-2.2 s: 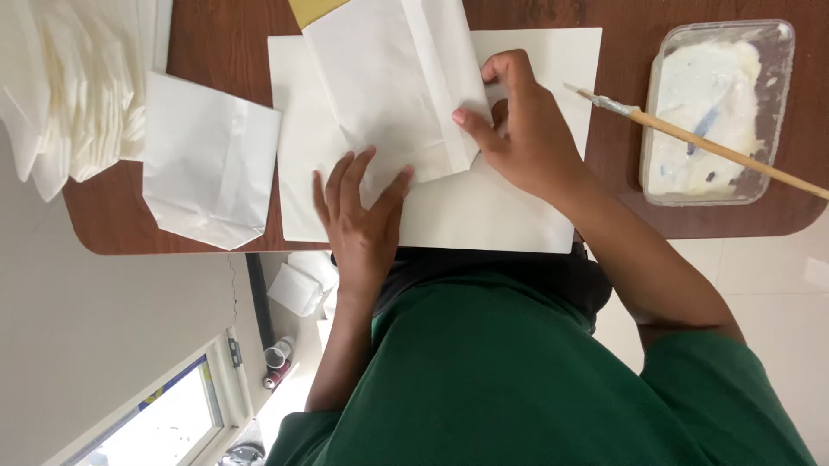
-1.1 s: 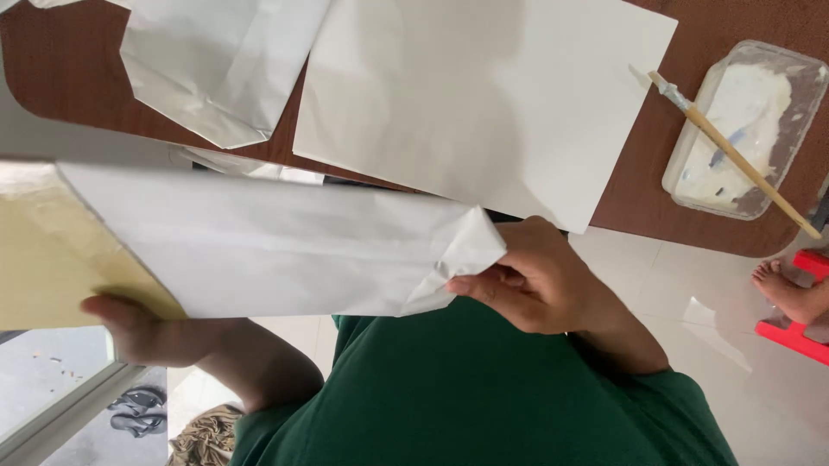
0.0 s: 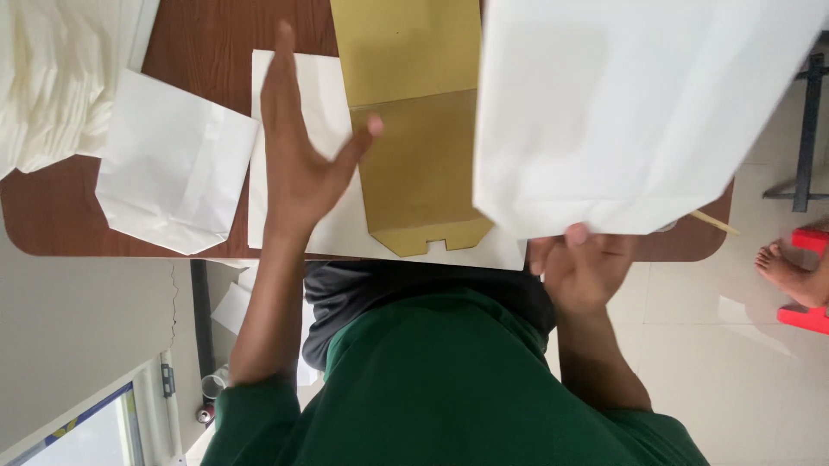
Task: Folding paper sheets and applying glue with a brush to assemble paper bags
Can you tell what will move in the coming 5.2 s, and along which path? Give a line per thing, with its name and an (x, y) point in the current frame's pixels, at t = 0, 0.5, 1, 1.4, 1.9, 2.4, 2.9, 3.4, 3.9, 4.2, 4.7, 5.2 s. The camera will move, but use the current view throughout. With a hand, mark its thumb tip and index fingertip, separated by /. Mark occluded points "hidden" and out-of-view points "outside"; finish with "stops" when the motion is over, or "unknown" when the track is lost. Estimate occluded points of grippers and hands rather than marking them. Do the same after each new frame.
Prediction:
white paper bag: (628, 104) (332, 147) (93, 121) (109, 170) (149, 187) stops
yellow cardboard template: (414, 101) (414, 101) (414, 101) (414, 101) (414, 101) (414, 101) (414, 101) (414, 101) (414, 101) (414, 101) (414, 101) (445, 40)
left hand: (380, 118)/(282, 32) (334, 278)/(333, 264) (143, 202)/(184, 216) (173, 228)/(226, 245) (255, 240)/(279, 245) (335, 411)/(346, 411) (392, 411)/(391, 414) (362, 241)/(350, 225) (395, 247)/(357, 169) (420, 240)/(377, 171) (378, 228)/(328, 159) (375, 225)/(324, 162)
right hand: (573, 228)/(572, 213) (386, 238)/(383, 248) (387, 179)/(388, 181) (393, 175)/(396, 180) (390, 171)/(396, 173) (434, 156)/(433, 165) (609, 236)/(699, 238) (596, 197)/(702, 186) (615, 193)/(727, 155) (593, 227)/(612, 221) (472, 218)/(471, 217) (509, 218)/(504, 220)

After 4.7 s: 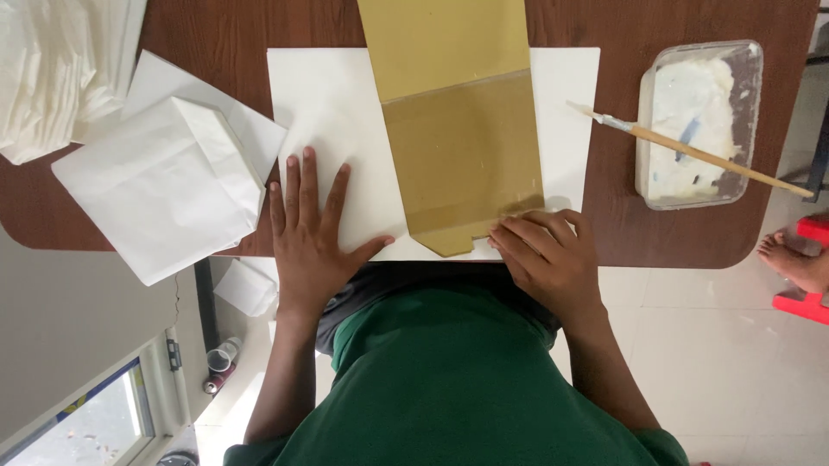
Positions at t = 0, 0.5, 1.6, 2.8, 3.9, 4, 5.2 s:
yellow cardboard template: (455, 87) (480, 41) (481, 52) (481, 45) stops
white paper sheet: (382, 155) (382, 155) (382, 155) (382, 155) (382, 155) (382, 155) (466, 152)
left hand: (395, 235)/(344, 165) (392, 233)/(340, 168) (372, 198)/(329, 146) (359, 192)/(303, 141) (363, 215)/(287, 179) (359, 217)/(290, 181) (492, 248)/(503, 211)
right hand: (494, 231)/(494, 231) (537, 238)/(533, 242) (484, 220)/(482, 188) (484, 220)/(477, 190) (483, 219)/(477, 189) (483, 219)/(477, 189) (524, 215)/(494, 172)

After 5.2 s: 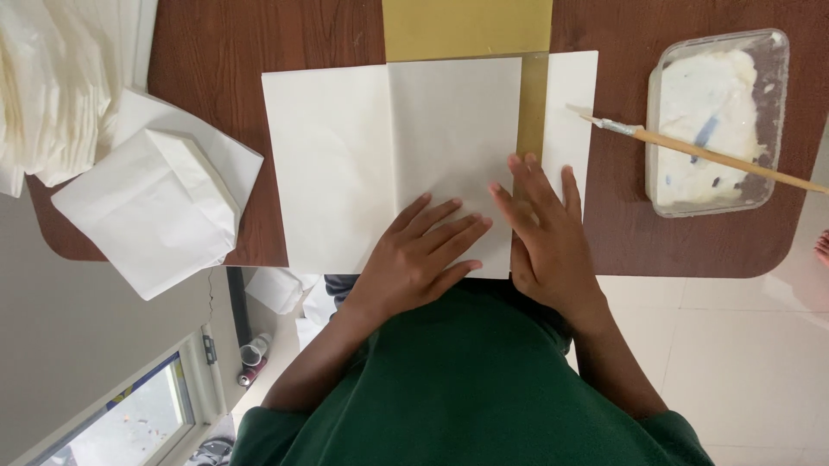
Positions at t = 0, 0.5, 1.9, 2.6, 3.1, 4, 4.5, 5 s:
left hand: (484, 261)/(492, 224) (474, 228)/(488, 153) (456, 153)/(478, 117) (454, 149)/(471, 110) (462, 150)/(492, 81) (472, 154)/(492, 73) (466, 151)/(488, 73) (476, 215)/(491, 68)
right hand: (519, 226)/(484, 184) (526, 224)/(491, 181) (501, 222)/(492, 198) (402, 319)/(387, 248) (541, 231)/(598, 194) (531, 231)/(560, 195) (530, 238)/(578, 203) (499, 253)/(522, 213)

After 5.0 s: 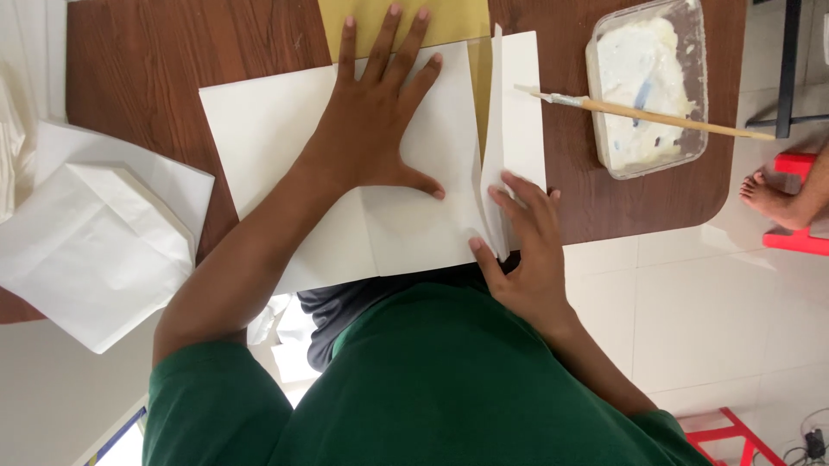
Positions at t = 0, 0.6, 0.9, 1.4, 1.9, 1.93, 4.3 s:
left hand: (445, 203)/(438, 56) (460, 145)/(431, 60) (460, 155)/(436, 58) (457, 186)/(427, 56) (438, 204)/(437, 54) (439, 203)/(437, 53) (422, 94)/(439, 66)
right hand: (475, 236)/(490, 193) (513, 156)/(510, 136) (471, 178)/(470, 124) (473, 175)/(468, 121) (473, 175)/(472, 119) (473, 175)/(471, 119) (438, 144)/(449, 82)

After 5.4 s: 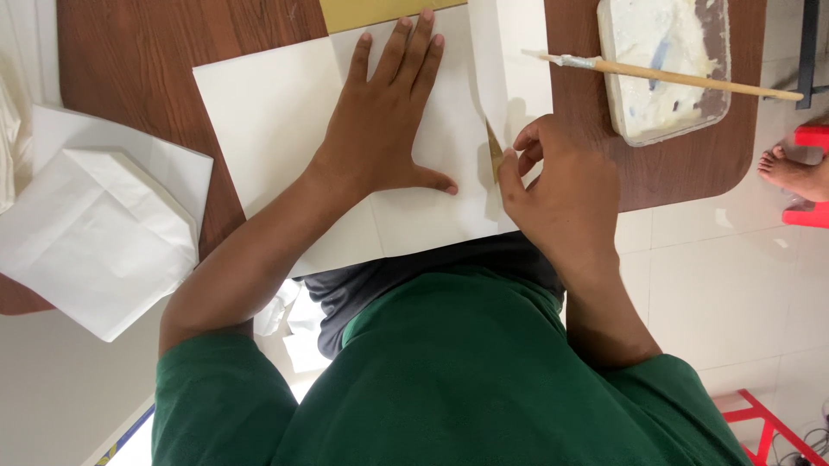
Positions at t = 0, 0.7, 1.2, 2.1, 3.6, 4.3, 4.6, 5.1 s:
left hand: (458, 198)/(438, 39) (461, 195)/(440, 35) (440, 86)/(447, 32) (431, 75)/(471, 44) (424, 75)/(458, 48) (432, 74)/(463, 39) (428, 69)/(460, 39) (429, 67)/(448, 41)
right hand: (510, 158)/(520, 152) (488, 155)/(494, 159) (540, 147)/(503, 131) (481, 282)/(477, 202) (481, 204)/(494, 184) (486, 234)/(482, 227) (481, 175)/(476, 149) (429, 190)/(442, 96)

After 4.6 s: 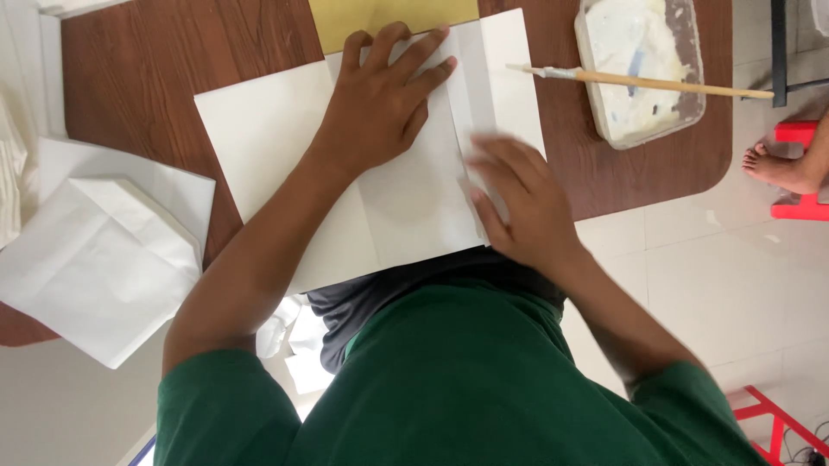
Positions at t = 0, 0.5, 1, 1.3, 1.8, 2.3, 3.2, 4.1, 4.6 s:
white paper sheet: (425, 149) (421, 144) (423, 152) (421, 158) (430, 172) (444, 164) stops
wooden glue brush: (645, 83) (645, 83) (645, 83) (645, 83) (645, 83) (650, 81) (732, 27) (808, 131) outside
clear plastic glue tub: (639, 65) (639, 65) (639, 65) (639, 65) (639, 65) (639, 65) (656, 50) (661, 111) (664, 104)
left hand: (419, 90)/(447, 62) (420, 88)/(437, 64) (421, 81)/(434, 67) (422, 83)/(438, 26) (420, 88)/(438, 39) (419, 82)/(445, 60) (427, 126)/(440, 70) (557, 163)/(596, 57) (565, 139)/(671, 41)
right hand: (475, 188)/(469, 163) (426, 204)/(433, 115) (456, 306)/(472, 215) (477, 248)/(496, 212) (547, 179)/(542, 127) (685, 115)/(704, 115) (723, 39)/(735, 47) outside outside

